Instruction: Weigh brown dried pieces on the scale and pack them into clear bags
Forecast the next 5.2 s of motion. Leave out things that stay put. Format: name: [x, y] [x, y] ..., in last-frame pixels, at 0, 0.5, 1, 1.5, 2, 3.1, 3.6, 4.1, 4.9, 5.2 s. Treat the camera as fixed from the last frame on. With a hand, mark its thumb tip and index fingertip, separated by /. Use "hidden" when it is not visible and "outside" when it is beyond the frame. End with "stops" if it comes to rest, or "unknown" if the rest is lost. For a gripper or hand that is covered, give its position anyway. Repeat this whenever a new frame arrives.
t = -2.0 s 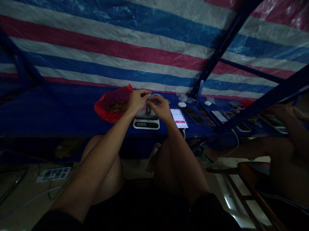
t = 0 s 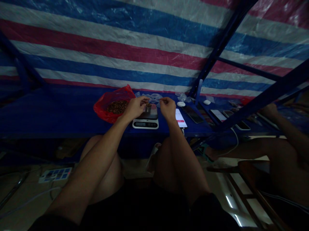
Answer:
small clear cup: [148, 109] [148, 109] [148, 109] [148, 109] [148, 109] [148, 107] [146, 106] [146, 102] [144, 101] [143, 100]
small clear plastic bag: hidden [161, 104] [163, 100] [145, 96] [141, 99] [140, 106] [140, 106] [141, 103] [157, 99] [156, 101]
left hand: [145, 105]/[151, 100] [143, 104]/[150, 100] [141, 99]/[146, 94] [152, 100]/[146, 84] [145, 102]/[143, 90] [144, 110]/[143, 104] [144, 110]/[143, 106] [147, 108]/[145, 104] [146, 106]/[145, 99] [145, 104]/[144, 99]
right hand: [161, 101]/[159, 100] [164, 104]/[161, 101] [169, 95]/[166, 95] [153, 92]/[146, 94] [155, 92]/[148, 94] [149, 110]/[145, 106] [147, 110]/[142, 104] [145, 106]/[143, 99] [147, 104]/[150, 98] [149, 106]/[149, 99]

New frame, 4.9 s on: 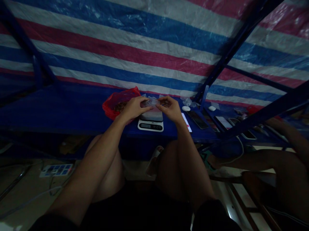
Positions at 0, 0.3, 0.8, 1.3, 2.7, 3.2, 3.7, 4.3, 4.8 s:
small clear cup: [151, 103] [150, 102] [150, 103] [153, 111] stops
small clear plastic bag: [164, 102] [163, 104] [159, 105] [166, 105] [167, 110] stops
left hand: [152, 108]/[151, 101] [151, 106]/[150, 101] [151, 99]/[149, 95] [136, 96]/[136, 97] [138, 103]/[139, 101] [144, 103]/[145, 101] [155, 101]/[159, 99] [155, 107]/[160, 103] [132, 108]/[134, 106]
right hand: [154, 106]/[157, 100] [155, 109]/[156, 101] [149, 109]/[152, 100] [167, 102]/[167, 101] [158, 129]/[164, 127] [159, 126]/[165, 128] [166, 117]/[168, 120] [167, 111]/[168, 115] [168, 109]/[168, 113]

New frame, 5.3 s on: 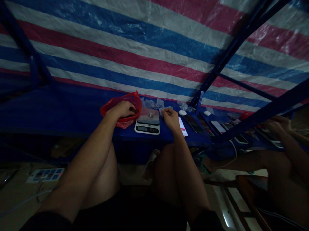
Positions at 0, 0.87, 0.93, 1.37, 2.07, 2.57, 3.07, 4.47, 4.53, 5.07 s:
left hand: [135, 114]/[137, 113] [150, 106]/[155, 106] [151, 106]/[156, 107] [153, 111]/[157, 111] [130, 116]/[131, 114] [128, 114]/[131, 114] [148, 104]/[151, 103] [151, 106]/[156, 106] [149, 106]/[156, 106] [129, 116]/[131, 113]
right hand: [161, 110]/[161, 114] [163, 109]/[164, 113] [163, 109]/[164, 113] [163, 110]/[164, 114] [161, 110]/[162, 114] [162, 111]/[162, 114] [158, 97]/[158, 102] [159, 103]/[158, 106] [158, 104]/[157, 107] [156, 115]/[155, 117]

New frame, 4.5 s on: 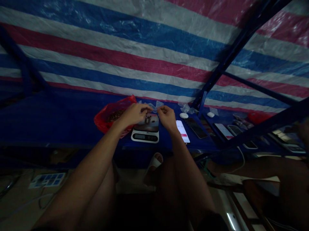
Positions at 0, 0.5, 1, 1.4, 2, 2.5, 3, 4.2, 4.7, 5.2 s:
left hand: [147, 112]/[154, 111] [126, 122]/[129, 119] [129, 124]/[134, 117] [130, 123]/[134, 119] [130, 115]/[133, 114] [148, 115]/[154, 115] [150, 115]/[155, 113] [141, 111]/[147, 110] unknown
right hand: [157, 109]/[156, 111] [155, 120]/[154, 123] [151, 111]/[150, 112] [152, 110]/[150, 112] [153, 109]/[152, 112] [153, 109]/[151, 112] [157, 112]/[153, 112] [157, 114]/[155, 113] [156, 118]/[154, 119] [156, 117]/[155, 118]

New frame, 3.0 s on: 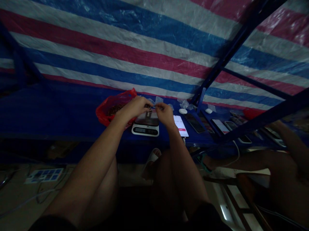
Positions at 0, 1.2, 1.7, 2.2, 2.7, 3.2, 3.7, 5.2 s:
left hand: [150, 110]/[155, 108] [141, 105]/[147, 105] unknown
right hand: [157, 107]/[153, 106] [157, 108]/[155, 108] [156, 113]/[154, 113] [156, 111]/[154, 112] [152, 107]/[149, 109] [154, 105]/[152, 107] [154, 108]/[152, 109] [154, 109]/[151, 109]

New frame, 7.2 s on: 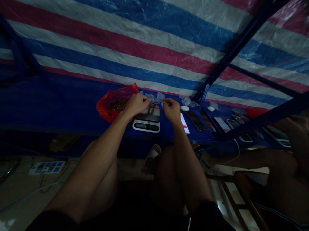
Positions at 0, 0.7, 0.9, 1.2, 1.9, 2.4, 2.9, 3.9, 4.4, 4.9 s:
small clear cup: [151, 109] [151, 109] [151, 109] [151, 109] [151, 109] [152, 108] [149, 107] [149, 101] [152, 95] [163, 104]
small clear plastic bag: hidden [167, 103] [168, 98] [149, 98] [141, 99] [144, 107] [142, 106] [144, 102] [143, 104] [136, 97]
left hand: [151, 100]/[150, 104] [146, 95]/[146, 99] [151, 100]/[150, 89] [154, 106]/[154, 91] [147, 102]/[145, 101] [148, 112]/[146, 106] [148, 112]/[145, 105] [151, 108]/[147, 106] [152, 102]/[150, 100] [137, 80]/[146, 91]
right hand: [164, 102]/[161, 101] [164, 102]/[168, 98] [165, 96]/[170, 91] [148, 98]/[151, 92] [164, 97]/[163, 98] [151, 111]/[151, 107] [150, 111]/[148, 106] [147, 102]/[147, 94] [147, 93]/[149, 90] [161, 105]/[164, 101]

